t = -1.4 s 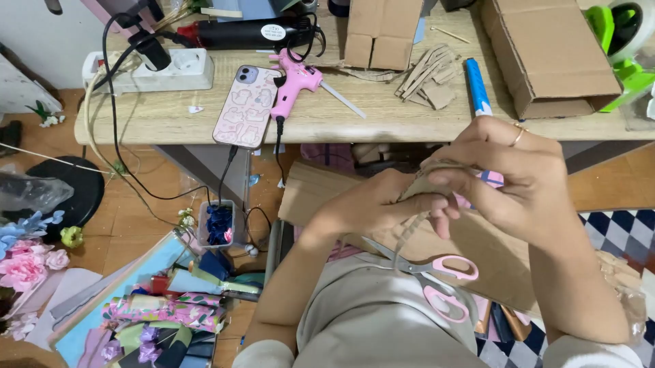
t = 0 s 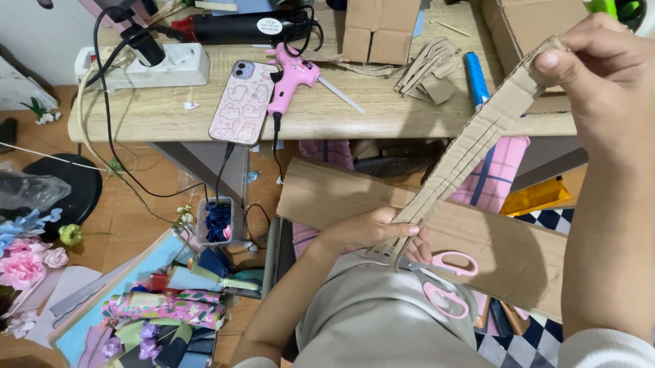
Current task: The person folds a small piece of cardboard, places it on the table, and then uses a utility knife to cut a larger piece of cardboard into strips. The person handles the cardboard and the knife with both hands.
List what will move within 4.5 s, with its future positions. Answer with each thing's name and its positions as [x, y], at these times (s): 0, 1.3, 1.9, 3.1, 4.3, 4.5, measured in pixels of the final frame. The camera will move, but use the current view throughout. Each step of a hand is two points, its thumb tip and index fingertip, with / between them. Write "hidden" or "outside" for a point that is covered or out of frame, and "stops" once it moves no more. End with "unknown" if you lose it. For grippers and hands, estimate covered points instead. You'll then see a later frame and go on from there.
fringed cardboard strip: [471, 148] [395, 186] [396, 192] [407, 224] [410, 232] [411, 234]
left hand: [420, 231]/[425, 243] [398, 180]/[422, 178] [372, 171]/[417, 170] [412, 243]/[430, 239] [418, 248]/[433, 250] [419, 247]/[433, 250]
right hand: [537, 50]/[540, 52] [405, 239]/[393, 232] [407, 235]/[395, 227] [430, 205]/[425, 183] [412, 205]/[402, 194] [418, 201]/[398, 191]

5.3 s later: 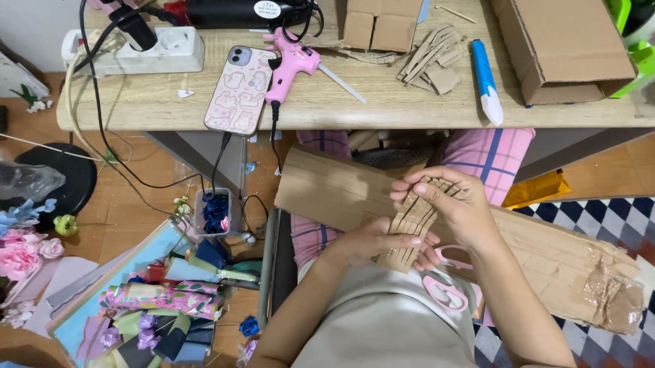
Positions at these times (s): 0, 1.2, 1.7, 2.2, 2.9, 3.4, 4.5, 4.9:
fringed cardboard strip: [414, 220] [394, 245] [389, 238] [397, 223] [407, 230] [404, 232] [406, 232] [403, 219]
left hand: [420, 241]/[436, 241] [407, 210]/[422, 216] [378, 183]/[407, 203] [415, 217]/[419, 217] [423, 249]/[426, 225] [429, 256]/[426, 246] [432, 240]/[422, 251] [423, 232]/[417, 232]
right hand: [407, 188]/[402, 179] [389, 232]/[377, 229] [374, 246]/[374, 218] [376, 274]/[395, 191] [408, 201]/[419, 218] [397, 198]/[416, 221] [400, 202]/[417, 223] [401, 189]/[418, 206]

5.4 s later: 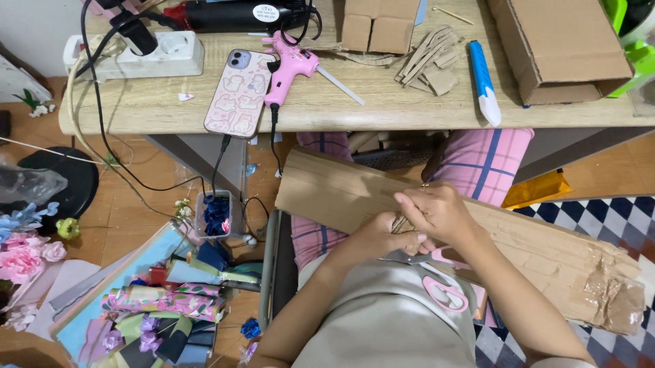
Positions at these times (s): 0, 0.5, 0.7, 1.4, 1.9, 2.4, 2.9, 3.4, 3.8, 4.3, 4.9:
fringed cardboard strip: [401, 223] [406, 216] [406, 218] [405, 219] [405, 219] [401, 217] [393, 200] [393, 192] [403, 194] [430, 65] [434, 57]
left hand: [426, 238]/[424, 237] [425, 234]/[426, 239] [426, 234]/[427, 239] [419, 237]/[411, 238] [422, 229]/[404, 244] [432, 239]/[427, 230] [426, 212]/[422, 219] [420, 208]/[409, 219] [423, 208]/[424, 199] [294, 173]/[304, 161] [299, 176]/[309, 167]
right hand: [400, 197]/[419, 217] [409, 182]/[426, 208] [407, 183]/[424, 209] [401, 188]/[422, 211] [404, 187]/[426, 211] [398, 190]/[422, 211] [394, 182]/[398, 180] [397, 195]/[400, 186] [394, 158]/[413, 177] [442, 7]/[458, 50] outside/[449, 17]

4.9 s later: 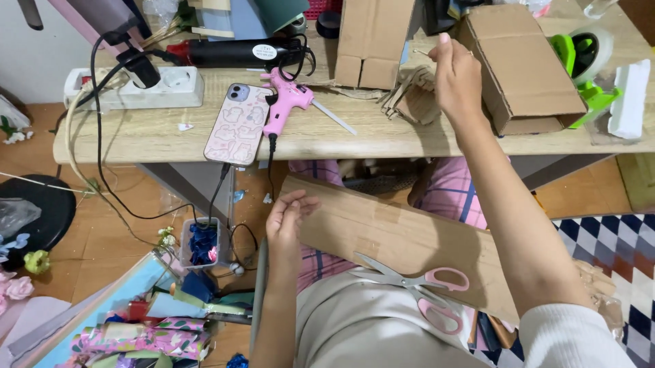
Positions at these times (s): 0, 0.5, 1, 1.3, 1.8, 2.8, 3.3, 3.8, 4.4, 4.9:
fringed cardboard strip: [418, 94] [417, 88] [414, 85] [414, 78] [415, 85] [415, 85] [415, 85] hidden hidden hidden
thin fringed cardboard piece: [357, 93] [357, 93] [357, 93] [357, 93] [387, 70] [451, 20] [415, 93] [410, 98] [411, 77] [406, 72]
left hand: [295, 203]/[304, 194] [300, 204]/[309, 194] [305, 204]/[313, 194] [308, 205]/[316, 195] [304, 205]/[314, 198] [310, 207]/[321, 200] [310, 207]/[320, 200] [304, 205]/[314, 197] [283, 204]/[291, 195] [285, 205]/[289, 194]
right hand: [447, 36]/[428, 60] [390, 116]/[407, 87] [400, 115]/[391, 91] [409, 116]/[396, 94] [324, 112]/[317, 98] [480, 28]/[468, 20] [425, 81]/[434, 77] [419, 84]/[421, 82] [419, 70]/[417, 56] [389, 109]/[398, 81]

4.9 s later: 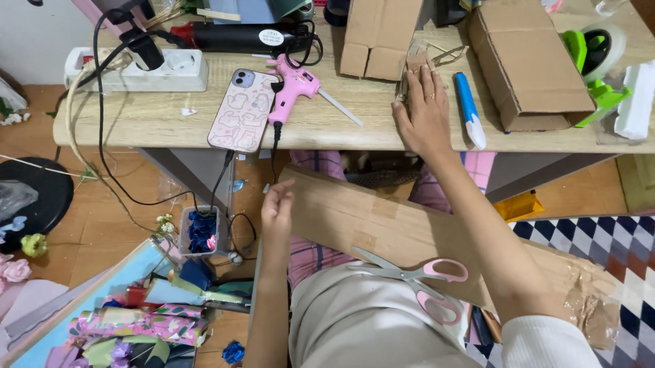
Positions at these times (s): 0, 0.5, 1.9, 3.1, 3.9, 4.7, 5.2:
thin fringed cardboard piece: [418, 63] [421, 73] [434, 74] stops
pink-handled scissors: [412, 278] [412, 278] [519, 150] [441, 224] [411, 244] [419, 240] [423, 235]
left hand: [289, 194]/[294, 184] [286, 204]/[277, 200] [289, 203]/[273, 199] [398, 253]/[394, 208] [405, 294]/[440, 262] [416, 298]/[432, 273] [422, 287]/[413, 244]
right hand: [398, 101]/[409, 72] [407, 104]/[421, 70] [513, 159]/[519, 128] [463, 186]/[440, 174] [512, 188]/[466, 159] [454, 200]/[451, 175] [450, 197]/[443, 178]

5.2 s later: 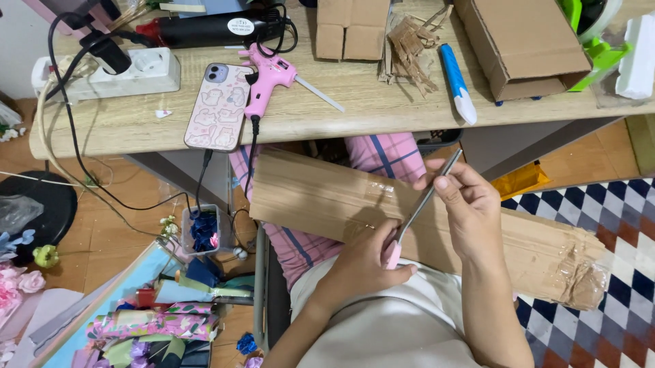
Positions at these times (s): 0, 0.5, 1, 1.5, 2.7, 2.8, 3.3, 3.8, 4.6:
pink-handled scissors: [411, 220] [409, 215] [407, 209] [386, 195] [475, 96] [474, 96] [458, 92] [456, 82] [456, 86]
blue and white utility knife: [456, 83] [456, 83] [456, 83] [456, 83] [456, 83] [456, 83] [456, 83] [429, 75] [446, 85]
left hand: [414, 273]/[404, 229] [416, 274]/[389, 208] [396, 232]/[388, 245] [394, 234]/[391, 210] [326, 201]/[337, 197] [326, 202]/[337, 197] [323, 201]/[333, 193] [282, 194]/[267, 175] [276, 205]/[257, 223]
right hand: [436, 178]/[429, 160] [443, 170]/[432, 157] [425, 182]/[420, 155] [426, 205]/[405, 211] [495, 111]/[488, 109] [494, 109]/[485, 112] [486, 97]/[498, 107] [420, 114]/[434, 81] [480, 89]/[464, 71]

